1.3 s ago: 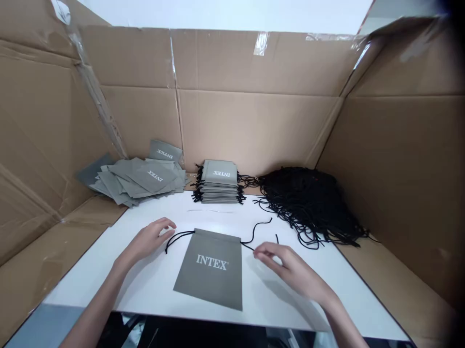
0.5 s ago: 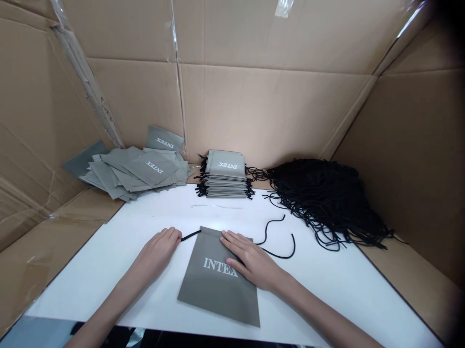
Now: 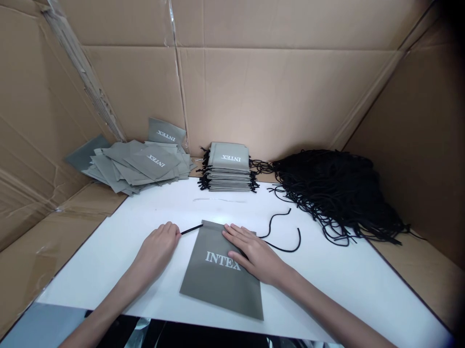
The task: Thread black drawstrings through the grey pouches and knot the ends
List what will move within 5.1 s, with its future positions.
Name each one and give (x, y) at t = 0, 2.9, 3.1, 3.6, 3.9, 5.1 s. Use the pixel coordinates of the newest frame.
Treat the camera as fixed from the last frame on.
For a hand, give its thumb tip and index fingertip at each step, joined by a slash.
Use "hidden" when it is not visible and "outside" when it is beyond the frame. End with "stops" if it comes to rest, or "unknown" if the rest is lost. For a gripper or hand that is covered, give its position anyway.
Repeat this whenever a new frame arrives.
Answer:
black drawstring pair: (189, 230) (190, 237) (190, 237) (190, 237) (190, 237) (262, 228)
thin clear threading needle: (219, 200) (219, 200) (219, 200) (215, 203) (229, 188) (279, 217)
right hand: (228, 254)/(220, 232) (213, 207)/(212, 200) (215, 207)/(214, 200) (212, 207)/(213, 201) (223, 189)/(224, 186) (274, 228)/(279, 233)

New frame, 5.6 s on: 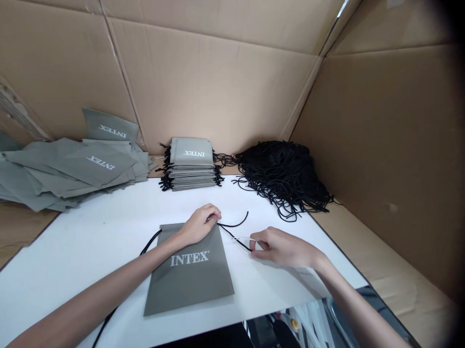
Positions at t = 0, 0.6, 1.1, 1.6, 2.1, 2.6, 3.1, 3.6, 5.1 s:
black drawstring pair: (228, 228) (228, 225) (229, 223) (228, 224) (220, 221) (219, 217) stops
thin clear threading needle: (248, 240) (244, 215) (244, 216) (253, 221) (249, 194) (231, 209) stops
left hand: (216, 216)/(221, 221) (221, 221)/(224, 222) (220, 222)/(224, 224) (221, 218)/(224, 220) (230, 206)/(232, 210) (217, 196)/(217, 202) (221, 198)/(219, 205) (221, 199)/(221, 211) (222, 197)/(220, 203)
right hand: (256, 255)/(259, 259) (240, 221)/(234, 215) (244, 217)/(241, 218) (253, 222)/(252, 225) (231, 196)/(234, 203) (228, 202)/(226, 213) (226, 207)/(227, 216) stops

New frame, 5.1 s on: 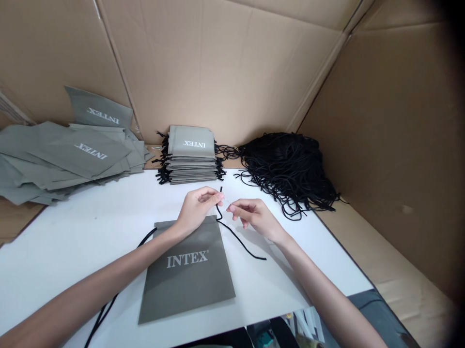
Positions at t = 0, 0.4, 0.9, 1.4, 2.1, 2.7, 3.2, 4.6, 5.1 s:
grey INTEX pouch: (187, 266) (187, 266) (187, 266) (189, 263) (210, 214) (203, 226) (196, 222) stops
black drawstring pair: (220, 217) (221, 214) (218, 213) (225, 221) (237, 215) (235, 258) (238, 258) (227, 263) (225, 262)
thin clear threading needle: (232, 210) (235, 209) (235, 215) (236, 214) (264, 206) (269, 276) (269, 274) (272, 275) (275, 272)
left hand: (225, 194)/(222, 201) (221, 192)/(221, 195) (227, 192)/(228, 195) (206, 219)/(209, 214) (217, 199)/(227, 205) (215, 270)/(215, 270) (228, 259)/(228, 264) (214, 267)/(214, 258) (208, 256)/(211, 261)
right hand: (229, 208)/(228, 216) (231, 209)/(230, 216) (231, 217)/(229, 222) (231, 217)/(229, 218) (258, 209)/(254, 209) (256, 275)/(247, 274) (253, 274)/(244, 271) (260, 273)/(246, 270) (264, 275)/(242, 266)

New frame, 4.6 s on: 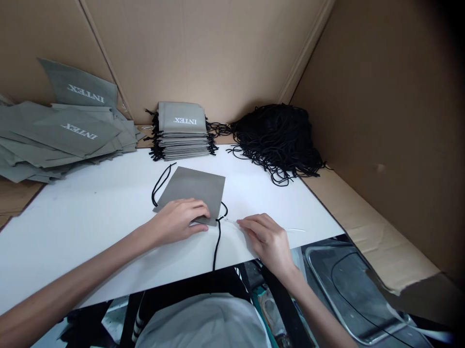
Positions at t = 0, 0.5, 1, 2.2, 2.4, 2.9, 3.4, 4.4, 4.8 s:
thin clear threading needle: (258, 225) (260, 222) (262, 219) (255, 210) (254, 221) (252, 224) (255, 229) (251, 222) (251, 224)
left hand: (208, 224)/(208, 218) (203, 217)/(206, 222) (205, 213)/(206, 215) (203, 216)/(209, 220) (203, 217)/(211, 221) (213, 225)/(214, 224) (212, 222)/(214, 225) (212, 221)/(214, 224) (213, 226)/(215, 225)
right hand: (248, 225)/(236, 224) (252, 226)/(232, 222) (251, 222)/(232, 219) (246, 216)/(230, 215) (241, 224)/(231, 225) (240, 222)/(230, 224) (242, 224)/(230, 227) (237, 223)/(227, 225) (235, 226)/(223, 228)

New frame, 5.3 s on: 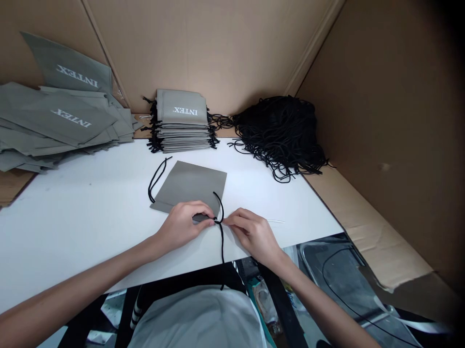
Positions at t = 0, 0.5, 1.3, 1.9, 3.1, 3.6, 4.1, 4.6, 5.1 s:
black drawstring pair: (220, 222) (220, 224) (215, 213) (237, 209) (216, 224) (216, 223) (216, 223) (215, 223) (210, 226)
thin clear threading needle: (249, 220) (249, 226) (256, 230) (262, 228) (264, 237) (266, 237) (262, 238) (251, 245) (242, 239)
left hand: (213, 221)/(215, 221) (220, 227)/(219, 219) (215, 204)/(214, 207) (236, 211)/(237, 217) (209, 216)/(208, 222) (206, 215)/(205, 224) (212, 219)/(210, 223) (211, 221)/(213, 224) (215, 254)/(228, 262)
right hand: (233, 222)/(222, 225) (231, 225)/(221, 227) (234, 221)/(225, 221) (235, 222)/(229, 224) (244, 228)/(229, 226) (240, 225)/(228, 223) (237, 227)/(225, 224) (227, 232)/(221, 223) (233, 233)/(223, 235)

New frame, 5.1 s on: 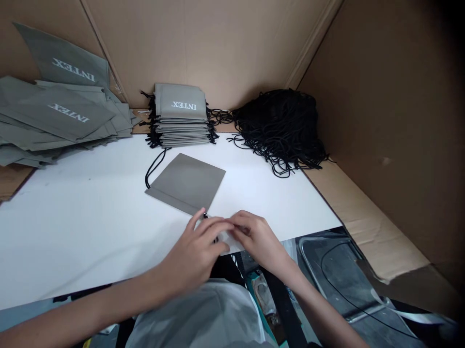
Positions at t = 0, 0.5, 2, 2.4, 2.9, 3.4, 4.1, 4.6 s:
grey INTEX pouch: (187, 183) (185, 182) (183, 193) (196, 193) (219, 190) (210, 192) (230, 210) (227, 209)
black drawstring pair: (209, 219) (204, 224) (207, 232) (210, 239) (201, 238) (196, 232) (211, 249) (210, 252)
thin clear threading needle: (240, 232) (232, 231) (252, 258) (244, 270) (225, 267) (211, 268) (215, 287) (217, 290)
left hand: (212, 246)/(226, 254) (194, 210)/(198, 212) (195, 225)/(208, 220) (207, 227)/(220, 224) (195, 208)/(169, 194) (194, 206)/(168, 193) (214, 231)/(208, 222) (214, 221)/(205, 233)
right hand: (231, 226)/(221, 229) (225, 228)/(224, 234) (227, 235)/(226, 243) (217, 231)/(216, 239) (207, 232)/(202, 242) (210, 270)/(208, 289) (210, 264)/(200, 281) (210, 272)/(204, 301)

